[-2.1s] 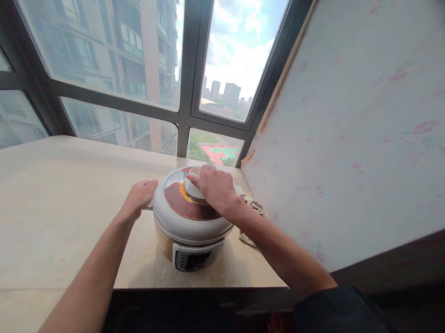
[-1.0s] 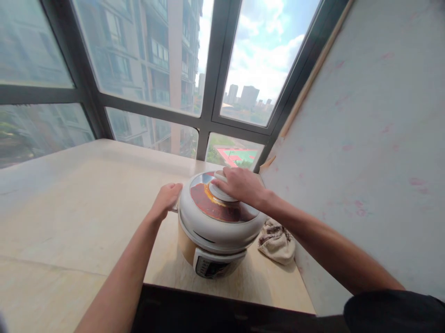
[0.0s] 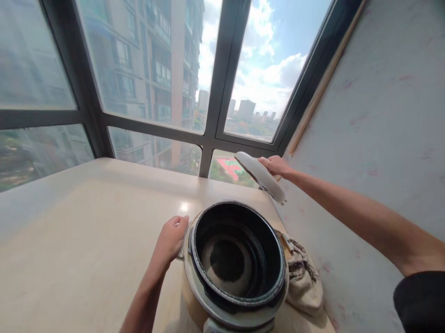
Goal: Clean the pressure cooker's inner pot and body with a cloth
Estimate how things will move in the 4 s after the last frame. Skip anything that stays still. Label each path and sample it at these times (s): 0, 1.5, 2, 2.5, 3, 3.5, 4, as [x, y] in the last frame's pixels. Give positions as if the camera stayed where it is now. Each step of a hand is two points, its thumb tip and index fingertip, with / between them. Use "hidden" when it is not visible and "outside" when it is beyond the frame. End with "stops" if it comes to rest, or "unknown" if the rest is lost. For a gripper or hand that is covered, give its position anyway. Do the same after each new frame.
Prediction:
round white and brown cooker lid: [261, 177] [243, 201] [242, 200] [251, 202] stops
right hand: [259, 160]/[264, 170] [243, 195]/[249, 195] [243, 199]/[244, 195] unknown

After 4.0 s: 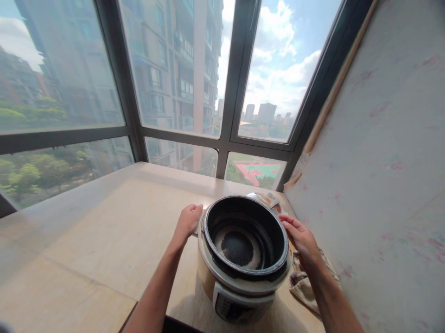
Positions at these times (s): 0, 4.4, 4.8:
left hand: [202, 204]/[198, 216] [192, 293]/[194, 275] [214, 236]/[206, 223]
right hand: [281, 222]/[279, 218] [296, 228]/[287, 222] [279, 224]/[275, 218]

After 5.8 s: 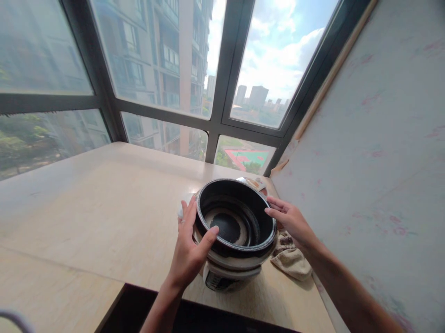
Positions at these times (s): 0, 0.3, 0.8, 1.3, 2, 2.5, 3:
black-lined inner pot: [236, 216] [236, 216] [235, 219] [234, 216] [254, 200] [199, 214] [87, 219]
left hand: [214, 225]/[198, 198] [216, 225]/[198, 197] [215, 222]/[202, 197] [211, 220]/[204, 196] [211, 206]/[208, 177] [135, 219]/[118, 193] [5, 264]/outside

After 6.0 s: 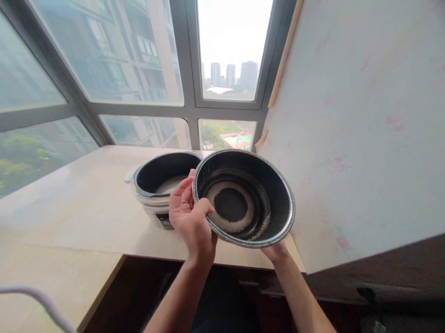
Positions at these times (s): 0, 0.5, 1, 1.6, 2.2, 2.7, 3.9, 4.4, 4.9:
black-lined inner pot: [243, 198] [248, 216] [243, 218] [242, 220] [234, 218] [230, 218] stops
patterned beige cloth: [269, 194] [269, 194] [269, 194] [269, 194] [269, 194] [258, 188] [255, 194] [246, 195] [221, 192]
left hand: [211, 204]/[192, 182] [225, 224]/[216, 210] [224, 230]/[215, 218] [221, 231]/[212, 223] [216, 231]/[211, 226] [204, 229]/[203, 219] [132, 190]/[111, 178] unknown
right hand: [267, 214]/[249, 210] [282, 221]/[265, 215] [274, 217]/[259, 215] [271, 214]/[263, 208] [269, 204]/[272, 195] [265, 199]/[270, 192] [278, 197]/[286, 194] [268, 194]/[270, 192] [242, 196]/[243, 191]

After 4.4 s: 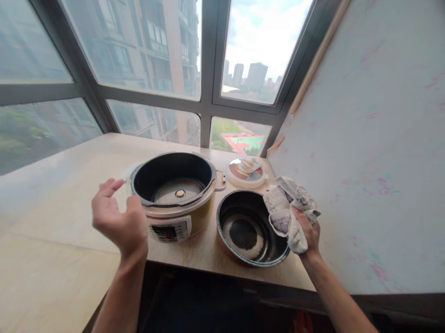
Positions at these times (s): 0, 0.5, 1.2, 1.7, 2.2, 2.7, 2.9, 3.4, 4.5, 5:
patterned beige cloth: [290, 212] [270, 208] [244, 227] [265, 213] [231, 224] [243, 211] [263, 217] [249, 228] [243, 227] [252, 250]
right hand: [294, 207]/[293, 204] [267, 207]/[265, 200] [244, 245]/[231, 238] [277, 211]/[264, 200] [232, 214]/[226, 202] [251, 196]/[246, 192] [271, 202]/[268, 199] [250, 220]/[249, 216] [243, 217]/[239, 212] [246, 248]/[232, 244]

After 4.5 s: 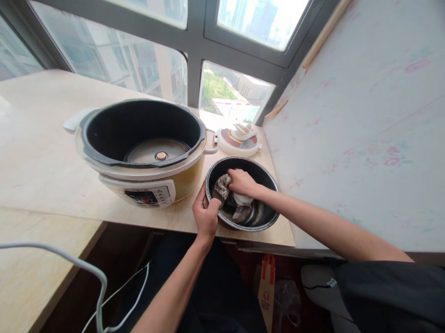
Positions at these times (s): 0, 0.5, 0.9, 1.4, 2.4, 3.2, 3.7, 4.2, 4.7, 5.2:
black-lined inner pot: [242, 194] [242, 195] [242, 195] [242, 195] [241, 197] [246, 194] [241, 197] [242, 194] [243, 194] [233, 200]
patterned beige cloth: [233, 194] [242, 214] [243, 199] [229, 192] hidden [227, 203] [224, 181] [234, 201] [239, 196] [273, 228]
left hand: [217, 199]/[215, 181] [216, 198]/[210, 179] [216, 198]/[212, 180] [216, 197]/[209, 178] [214, 197]/[214, 178] [200, 194]/[210, 183] [214, 195]/[207, 181] [213, 197]/[208, 181] [213, 196]/[211, 180] [197, 223]/[201, 204]
right hand: [231, 185]/[228, 180] [233, 213]/[218, 209] [240, 193]/[235, 192] [224, 181]/[223, 176] unknown

